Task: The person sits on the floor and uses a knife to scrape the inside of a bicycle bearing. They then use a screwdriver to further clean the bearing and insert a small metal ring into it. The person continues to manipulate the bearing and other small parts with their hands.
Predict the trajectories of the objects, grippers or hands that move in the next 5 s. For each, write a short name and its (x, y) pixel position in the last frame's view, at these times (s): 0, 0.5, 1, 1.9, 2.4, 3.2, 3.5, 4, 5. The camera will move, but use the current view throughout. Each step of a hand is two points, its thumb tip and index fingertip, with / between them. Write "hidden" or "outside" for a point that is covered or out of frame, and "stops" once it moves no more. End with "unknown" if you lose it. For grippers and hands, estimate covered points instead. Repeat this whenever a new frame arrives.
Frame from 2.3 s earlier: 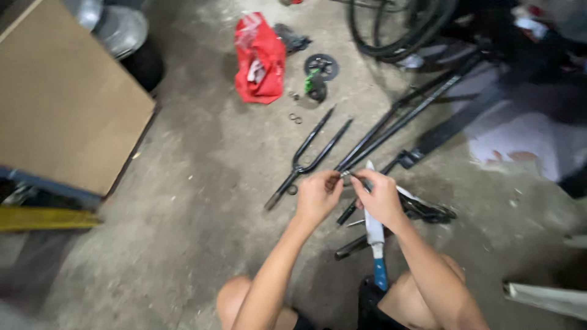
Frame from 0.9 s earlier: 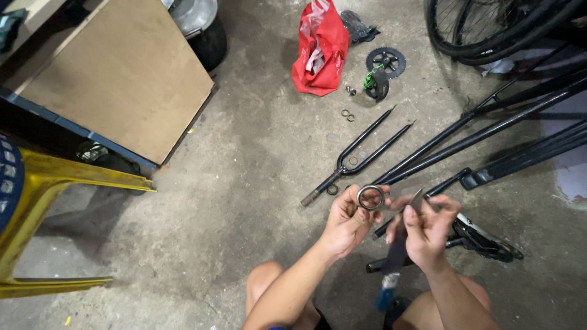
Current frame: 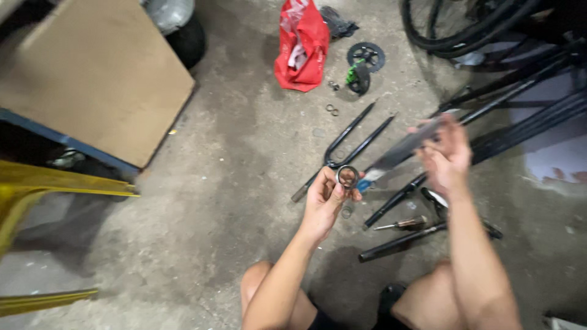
large knife with blue handle: (402, 152) (408, 168) (406, 107) (500, 202) (469, 246) (423, 261) (426, 255) (444, 246) (453, 245)
metal bearing cup ring: (347, 176) (341, 172) (347, 181) (351, 194) (347, 161) (345, 168) (342, 164) (343, 164) (348, 174)
left hand: (340, 185)/(339, 183) (332, 179)/(334, 180) (344, 195)/(340, 188) (343, 210)/(354, 178) (344, 172)/(348, 146) (337, 179)/(349, 151) (334, 175)/(343, 147) (334, 174)/(343, 149) (342, 186)/(353, 162)
right hand: (426, 150)/(443, 118) (448, 145)/(454, 142) (406, 150)/(408, 152) (416, 189)/(419, 191) (387, 192)/(390, 186) (364, 202)/(365, 193) (362, 198)/(363, 188) (362, 193)/(362, 184) (363, 200)/(363, 189)

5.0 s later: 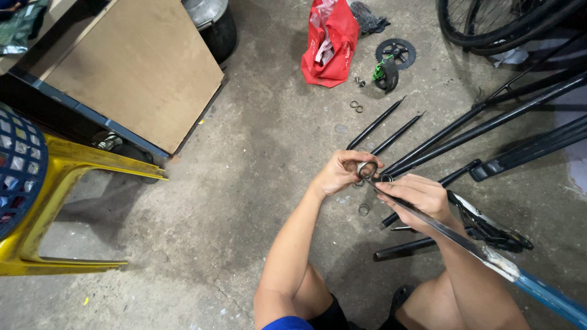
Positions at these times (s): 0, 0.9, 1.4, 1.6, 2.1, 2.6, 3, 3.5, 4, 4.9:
large knife with blue handle: (470, 248) (454, 260) (451, 257) (485, 236) (489, 238) (489, 232) (489, 219) (484, 249) (471, 263) (454, 269)
metal bearing cup ring: (366, 170) (361, 175) (363, 174) (367, 180) (369, 187) (367, 189) (373, 195) (371, 196) (364, 191) (366, 187)
left hand: (359, 182)/(372, 158) (361, 184)/(361, 166) (362, 184)/(360, 164) (362, 186)/(370, 170) (366, 195)/(373, 177) (363, 199)/(372, 179) (367, 206)/(380, 186) (366, 205)/(376, 188) (365, 204)/(370, 180) (364, 201)/(368, 175)
right hand: (379, 196)/(379, 184) (379, 201)/(382, 193) (379, 200)/(381, 194) (389, 203)/(388, 193) (386, 206)/(389, 198) (389, 207)/(391, 201) (391, 207)/(390, 200) (386, 214)/(389, 207) (383, 212)/(388, 207) (390, 218)/(391, 208)

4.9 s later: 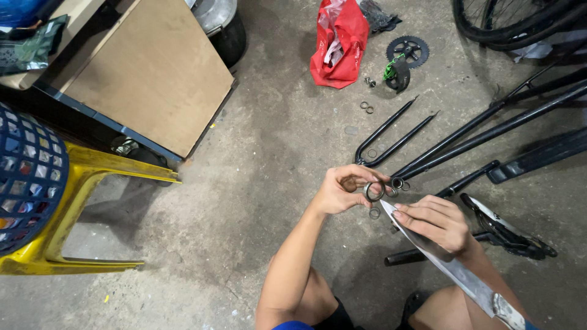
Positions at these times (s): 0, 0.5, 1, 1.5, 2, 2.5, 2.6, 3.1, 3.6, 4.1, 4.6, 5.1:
large knife with blue handle: (463, 277) (485, 267) (503, 193) (496, 196) (503, 221) (494, 236) (493, 235) (477, 253) (473, 249) (458, 257) (459, 259) (412, 262)
metal bearing cup ring: (373, 191) (376, 174) (368, 159) (383, 170) (387, 170) (386, 171) (387, 171) (388, 171) (387, 171) (385, 173) (386, 175) (382, 175)
left hand: (371, 205)/(375, 179) (368, 182)/(379, 160) (359, 160)/(364, 152) (375, 169)/(377, 164) (379, 171)/(379, 166) (378, 171)/(378, 165) (380, 171)/(379, 165) (382, 174)/(384, 167) (385, 175)/(384, 164) (384, 172)/(388, 163) (383, 173)/(388, 168) (380, 172)/(382, 168)
right hand: (397, 222)/(398, 213) (414, 203)/(417, 205) (415, 182)/(411, 184) (413, 177)/(402, 175) (425, 181)/(422, 188) (417, 184)/(416, 185) (417, 183)/(416, 184) (412, 183)/(416, 186) (407, 181)/(411, 179) (399, 184)/(405, 184) (400, 185)/(405, 187) (393, 190)/(395, 186)

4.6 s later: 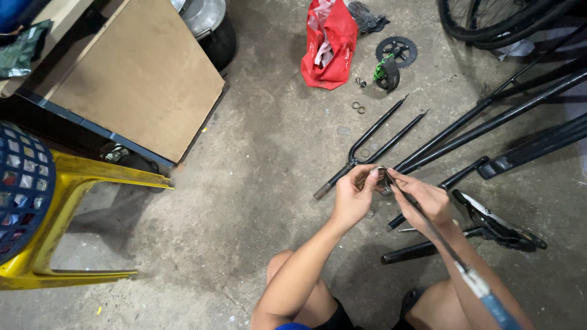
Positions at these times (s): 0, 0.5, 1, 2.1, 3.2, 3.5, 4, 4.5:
large knife with blue handle: (453, 256) (407, 260) (470, 246) (414, 263) (474, 251) (457, 261) (410, 266) (397, 262)
left hand: (377, 173)/(381, 168) (373, 172)/(375, 168) (374, 173)/(375, 167) (378, 180)/(374, 170) (375, 177)/(377, 169) (376, 179)/(376, 171) (374, 180)/(372, 171) (372, 180)/(369, 172)
right hand: (393, 185)/(399, 186) (386, 189)/(389, 186) (396, 185)/(403, 189) (387, 191)/(392, 191) (398, 188)/(406, 192) (393, 193)/(401, 196) (385, 194)/(392, 196) (382, 193)/(389, 193)

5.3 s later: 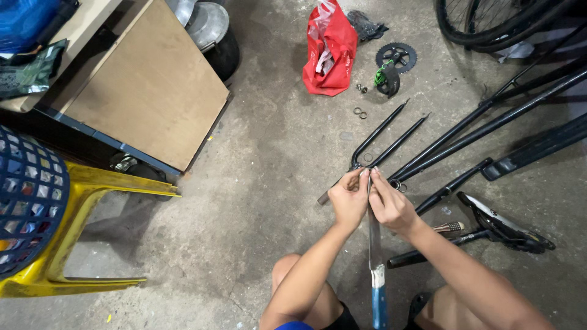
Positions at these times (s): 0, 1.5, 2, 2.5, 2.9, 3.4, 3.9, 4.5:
large knife with blue handle: (375, 249) (441, 239) (465, 228) (451, 248) (450, 249) (462, 244) (431, 253) (468, 239)
right hand: (374, 186)/(377, 185) (382, 178)/(389, 179) (389, 180)/(395, 183) (384, 184)/(390, 183) (386, 185)/(395, 186) (389, 186)/(399, 187) (386, 190)/(391, 187) (387, 186)/(393, 186)

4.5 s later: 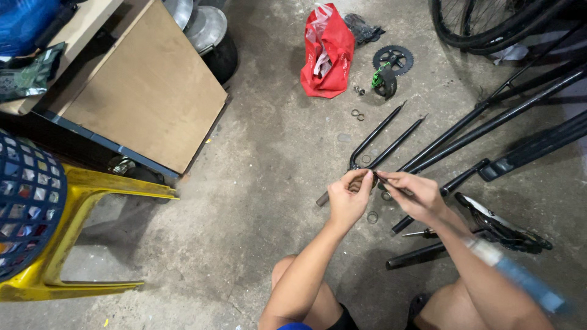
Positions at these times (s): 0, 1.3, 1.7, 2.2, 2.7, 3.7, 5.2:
large knife with blue handle: (466, 237) (403, 252) (424, 253) (437, 251) (414, 252) (403, 249) (489, 228)
metal bearing cup ring: (371, 179) (369, 176) (378, 174) (379, 175) (378, 174) (376, 169) (389, 176)
left hand: (370, 175)/(369, 173) (367, 171)/(368, 173) (375, 176)/(376, 167) (382, 185)/(382, 164) (383, 184)/(380, 165) (376, 176)/(376, 159) (391, 193)/(382, 171)
right hand: (386, 185)/(392, 185) (381, 186)/(385, 185) (385, 183)/(395, 188) (388, 182)/(399, 186) (387, 185)/(393, 186) (382, 182)/(386, 180) (420, 185)/(422, 193)

